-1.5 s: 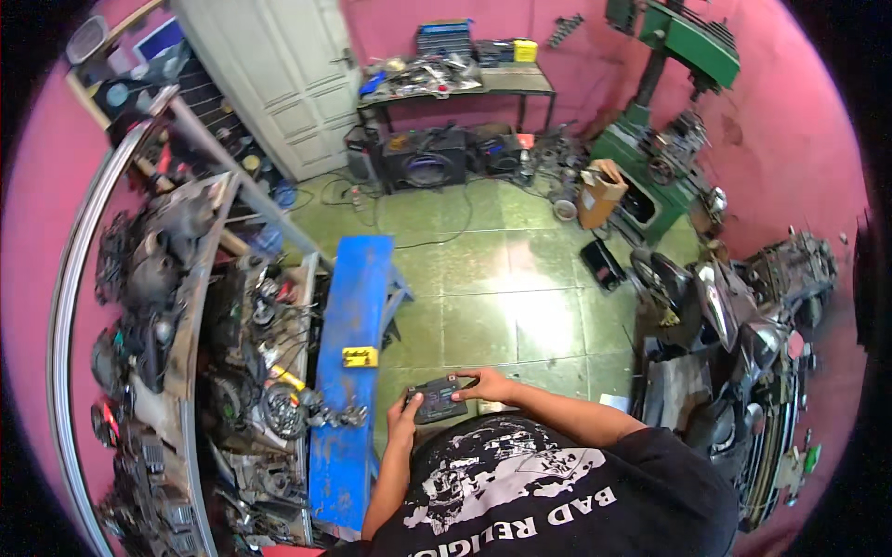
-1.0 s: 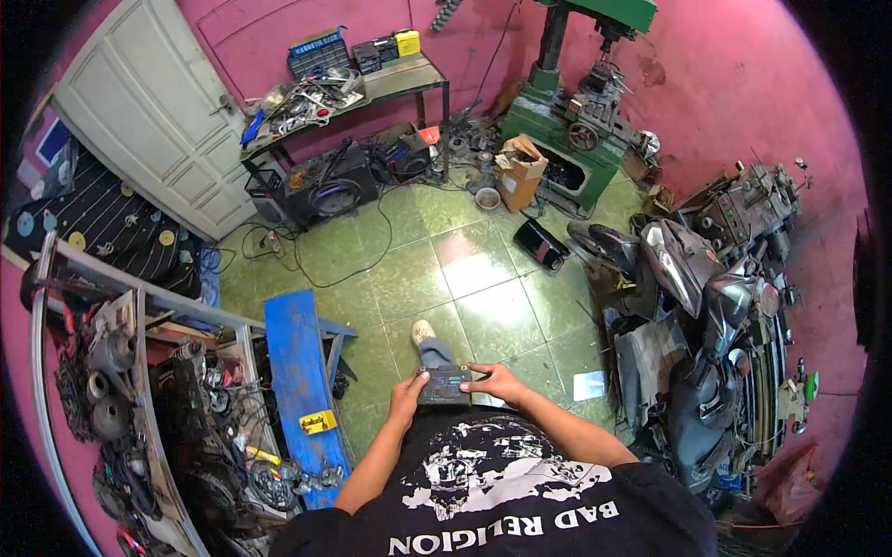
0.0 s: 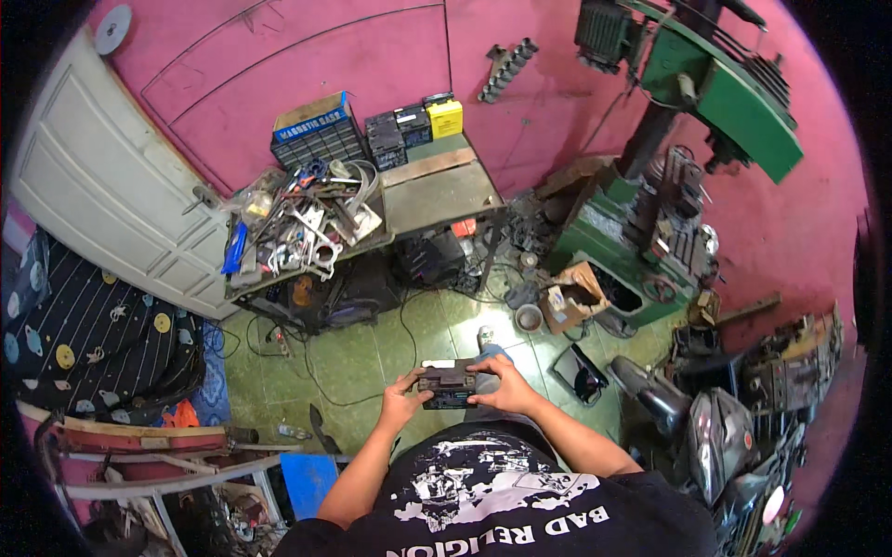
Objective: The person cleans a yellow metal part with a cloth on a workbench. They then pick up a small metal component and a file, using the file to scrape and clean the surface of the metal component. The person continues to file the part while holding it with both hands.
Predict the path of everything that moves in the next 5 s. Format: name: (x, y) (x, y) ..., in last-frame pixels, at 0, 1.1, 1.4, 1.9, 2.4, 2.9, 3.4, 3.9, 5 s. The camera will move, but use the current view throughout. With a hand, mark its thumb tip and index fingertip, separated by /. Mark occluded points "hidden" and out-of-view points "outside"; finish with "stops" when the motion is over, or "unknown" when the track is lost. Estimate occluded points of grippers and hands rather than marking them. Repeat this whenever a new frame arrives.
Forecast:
black battery with white label: (447, 384) (427, 160) (426, 157) (422, 149) (420, 143) stops
left hand: (432, 394)/(423, 370) (419, 177)/(411, 160) (417, 176)/(409, 158) (413, 166)/(403, 168) (409, 161)/(399, 166) (413, 370)/(401, 374) (446, 517)/(444, 521) outside outside/(341, 554)
right hand: (470, 401)/(470, 368) (447, 170)/(433, 152) (444, 169)/(432, 150) (439, 161)/(429, 143) (440, 154)/(428, 137) (552, 327)/(553, 320) (564, 371)/(563, 363) (502, 421)/(496, 412) outside/(358, 547)

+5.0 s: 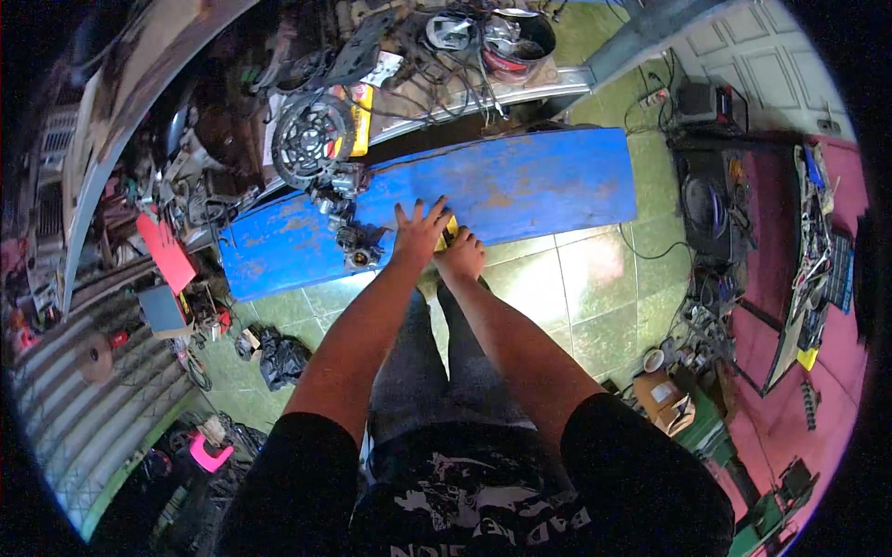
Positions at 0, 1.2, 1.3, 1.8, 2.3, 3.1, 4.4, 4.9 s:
yellow battery: (446, 231) (25, 221) (38, 179) (66, 145) (66, 136) (68, 134) (65, 146) (39, 181)
left hand: (431, 235)/(450, 210) (80, 195)/(35, 175) (84, 162)/(46, 139) (99, 147)/(99, 123) (80, 129)/(99, 113) (77, 132)/(101, 112) (101, 134)/(81, 118) (107, 152)/(57, 136)
right hand: (432, 255)/(463, 231) (78, 185)/(36, 158) (80, 153)/(53, 119) (161, 61)/(161, 28) (104, 92)/(88, 78) (109, 147)/(90, 148) (112, 149)/(103, 68) (71, 177)/(67, 116)

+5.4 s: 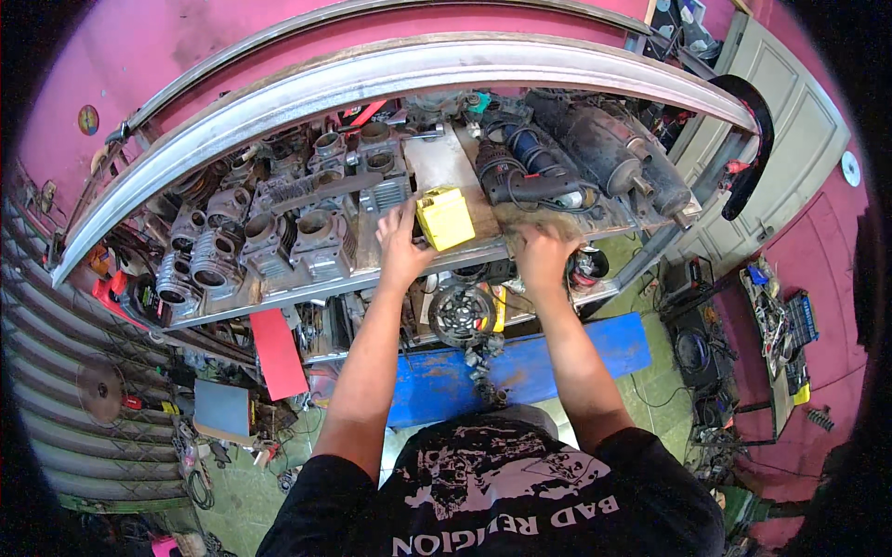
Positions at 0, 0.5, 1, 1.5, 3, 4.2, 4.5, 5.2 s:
left hand: (437, 246)/(415, 194) (437, 242)/(416, 196) (439, 241)/(412, 193) (440, 243)/(406, 198) (415, 255)/(401, 213) (421, 253)/(400, 204) (423, 251)/(399, 202) (425, 246)/(410, 196)
right hand: (521, 243)/(516, 230) (438, 258)/(449, 224) (441, 255)/(444, 222) (535, 237)/(538, 221) (463, 243)/(467, 198) (455, 236)/(447, 222) (454, 238)/(444, 224) (542, 238)/(540, 225)

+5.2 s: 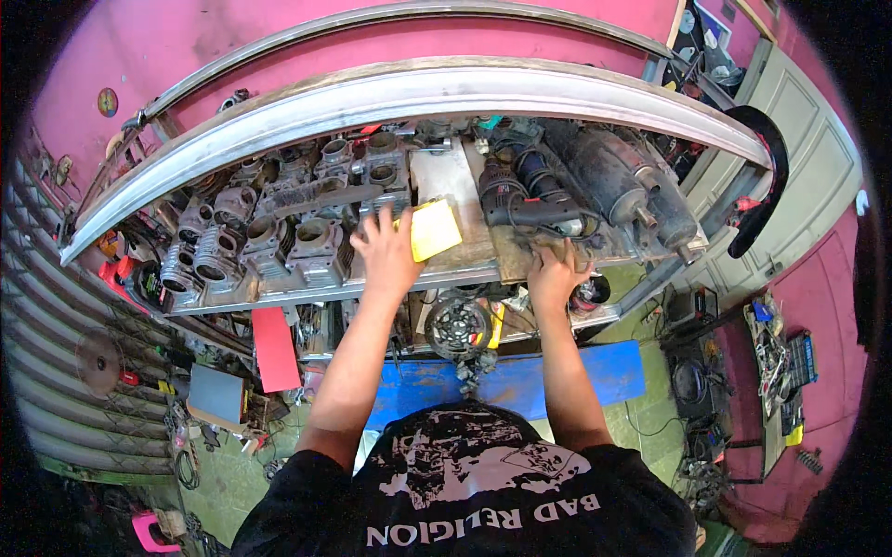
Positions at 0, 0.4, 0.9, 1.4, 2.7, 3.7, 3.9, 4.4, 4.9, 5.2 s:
yellow battery: (431, 230) (442, 224) (439, 227) (439, 226) (435, 214) (438, 226) (441, 228) (442, 242) (439, 264) (440, 292)
left hand: (419, 260)/(408, 209) (441, 249)/(429, 198) (433, 254)/(413, 208) (440, 258)/(414, 206) (411, 204)/(416, 193) (422, 212)/(422, 198) (421, 216)/(420, 200) (431, 255)/(436, 235) (430, 275)/(431, 273) (435, 308)/(433, 281)
right hand: (539, 261)/(538, 247) (529, 261)/(525, 249) (444, 254)/(432, 242) (466, 262)/(455, 250) (427, 245)/(422, 218) (448, 277)/(456, 242) (511, 268)/(527, 245) (471, 240)/(466, 251) (453, 274)/(460, 253) (457, 317)/(464, 260)

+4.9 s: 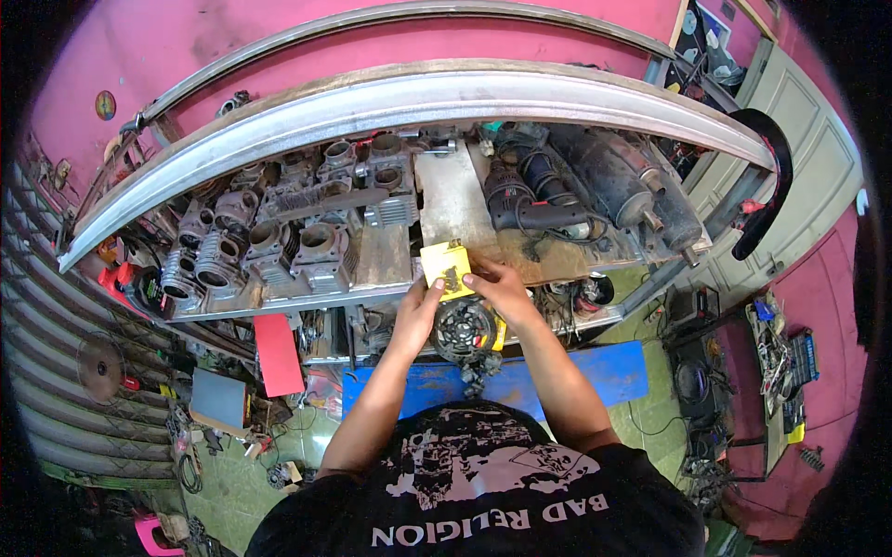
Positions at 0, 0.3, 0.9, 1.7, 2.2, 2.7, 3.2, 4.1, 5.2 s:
yellow battery: (447, 269) (449, 297) (450, 233) (448, 234) (450, 234) (452, 231) (446, 229) (447, 238) (559, 494)
left hand: (439, 280)/(439, 277) (444, 314)/(442, 286) (445, 266)/(424, 198) (446, 272)/(425, 199) (449, 271)/(433, 201) (453, 270)/(431, 199) (450, 267)/(423, 198) (429, 240)/(426, 220) (541, 491)/(557, 453)
right hand: (462, 279)/(468, 257) (467, 323)/(473, 265) (480, 261)/(472, 196) (479, 243)/(473, 233) (449, 234)/(440, 220) (462, 239)/(454, 230) (500, 246)/(491, 237) (454, 275)/(490, 227) (557, 520)/(599, 485)

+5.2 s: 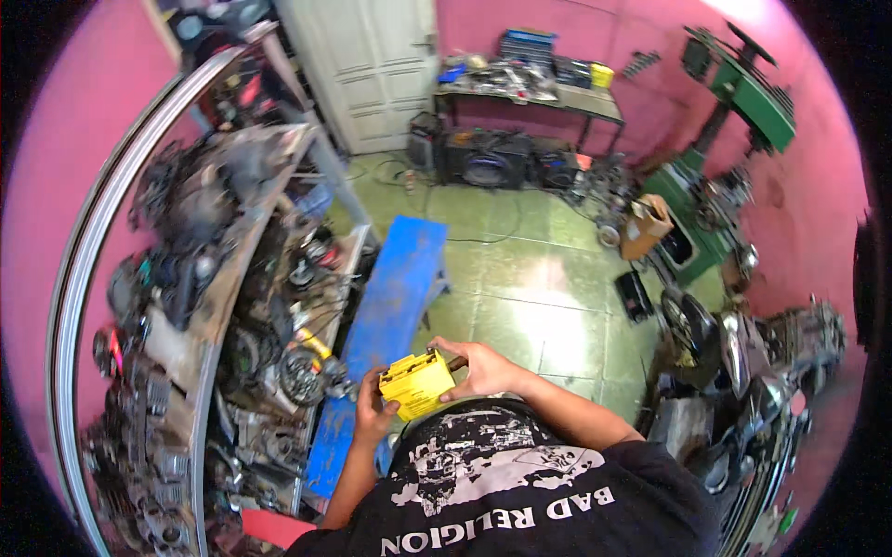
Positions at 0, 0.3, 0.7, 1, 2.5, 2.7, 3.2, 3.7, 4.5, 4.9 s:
yellow battery: (417, 384) (503, 338) (559, 283) (591, 218) (602, 95) (602, 95) (604, 92) (601, 86) stops
left hand: (399, 401)/(382, 366) (483, 343)/(468, 315) (539, 286)/(531, 264) (574, 221)/(570, 204) (596, 101)/(592, 89) (596, 101)/(592, 89) (596, 99)/(594, 90) (592, 90)/(592, 84) (597, 125)/(594, 116) (544, 249)/(537, 260)
right hand: (444, 398)/(430, 341) (524, 359)/(521, 306) (574, 304)/(580, 262) (604, 234)/(608, 207) (609, 106)/(608, 90) (608, 107)/(609, 91) (611, 102)/(615, 93) (607, 95)/(611, 87) (618, 126)/(616, 118) (629, 183)/(627, 180)

